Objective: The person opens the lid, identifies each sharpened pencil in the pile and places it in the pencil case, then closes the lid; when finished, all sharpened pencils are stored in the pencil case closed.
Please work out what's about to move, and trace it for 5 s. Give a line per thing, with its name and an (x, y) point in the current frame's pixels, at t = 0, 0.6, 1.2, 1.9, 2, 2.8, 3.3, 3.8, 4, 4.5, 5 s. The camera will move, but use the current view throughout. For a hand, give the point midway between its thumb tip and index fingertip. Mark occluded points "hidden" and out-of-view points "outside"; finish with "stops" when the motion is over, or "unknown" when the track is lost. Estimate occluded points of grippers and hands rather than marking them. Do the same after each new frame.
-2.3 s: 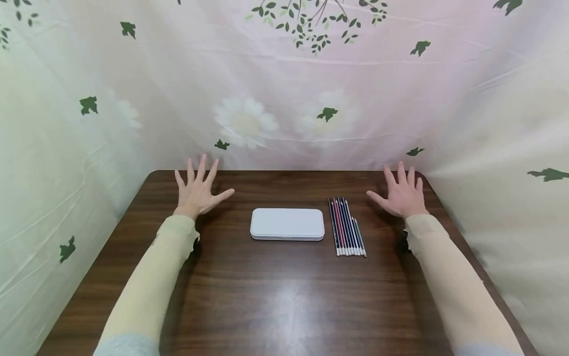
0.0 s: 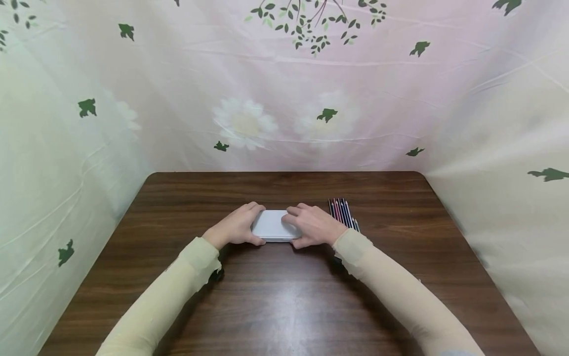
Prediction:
white hinged pencil case: (287, 225) (288, 226) (287, 225) (287, 219) (287, 217) (288, 212) stops
right hand: (292, 234) (292, 231) (291, 224) (310, 197) (314, 194) (323, 202) (323, 205) (321, 207) (321, 206) (343, 209) (364, 226)

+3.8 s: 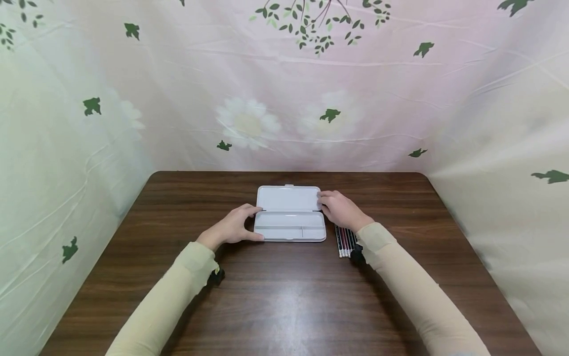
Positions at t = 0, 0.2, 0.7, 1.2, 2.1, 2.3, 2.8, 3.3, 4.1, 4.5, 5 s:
short green pencil: hidden hidden hidden (363, 239) (365, 239) (367, 238) (374, 236) (372, 227) (328, 225) (301, 229) (283, 234)
right hand: (323, 207) (324, 206) (345, 209) (366, 227) (368, 231) (371, 231) (377, 233) (374, 226) (325, 225) (298, 231) (283, 234)

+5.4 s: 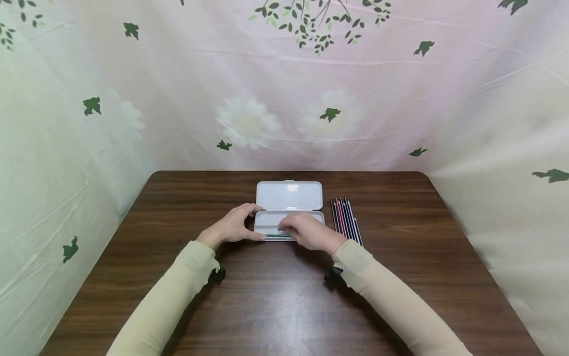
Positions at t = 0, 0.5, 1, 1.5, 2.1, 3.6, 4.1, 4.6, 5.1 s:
short dark pencil: (359, 236) (359, 236) (359, 236) (359, 236) (359, 236) (371, 231) (355, 225) (330, 226) (307, 227)
right hand: (285, 233) (283, 235) (314, 227) (358, 220) (364, 227) (373, 228) (357, 226) (328, 226) (306, 227)

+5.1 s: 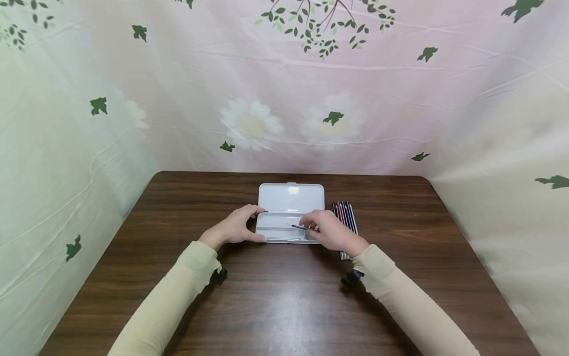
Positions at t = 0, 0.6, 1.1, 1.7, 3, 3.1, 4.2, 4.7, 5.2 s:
short dark pencil: (309, 229) (295, 231) (284, 236) stops
long pale lavender pencil: (356, 229) (356, 229) (356, 229) (356, 229) (356, 229) (356, 229) (361, 232) (363, 232) (368, 229)
right hand: (308, 229) (296, 231) (284, 234) (305, 232) (364, 231) (364, 231) (368, 229) (368, 229) (373, 228)

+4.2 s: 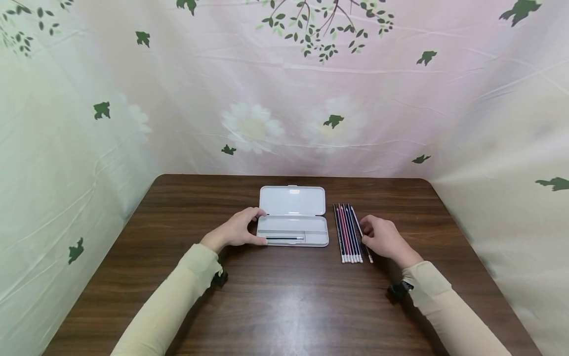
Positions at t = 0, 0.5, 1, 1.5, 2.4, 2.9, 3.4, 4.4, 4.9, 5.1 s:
long pale lavender pencil: (362, 234) (364, 234) (369, 232) (350, 223) (300, 225) hidden hidden hidden hidden hidden
right hand: (369, 232) (369, 232) (374, 231) (355, 226) (305, 226) (307, 227) (331, 225) (356, 232) stops

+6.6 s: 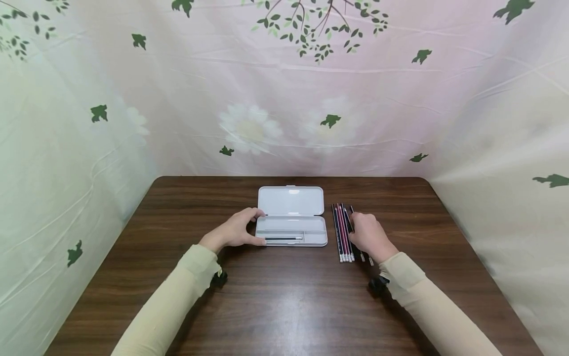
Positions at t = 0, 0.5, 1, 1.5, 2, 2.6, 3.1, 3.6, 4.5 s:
long dark blue pencil: (354, 233) (357, 230) (343, 224) (321, 221) (298, 222) (293, 223) stops
right hand: (358, 231) (359, 225) (346, 226) (323, 222) (299, 223) (306, 222) (337, 221) (349, 228) (349, 229)

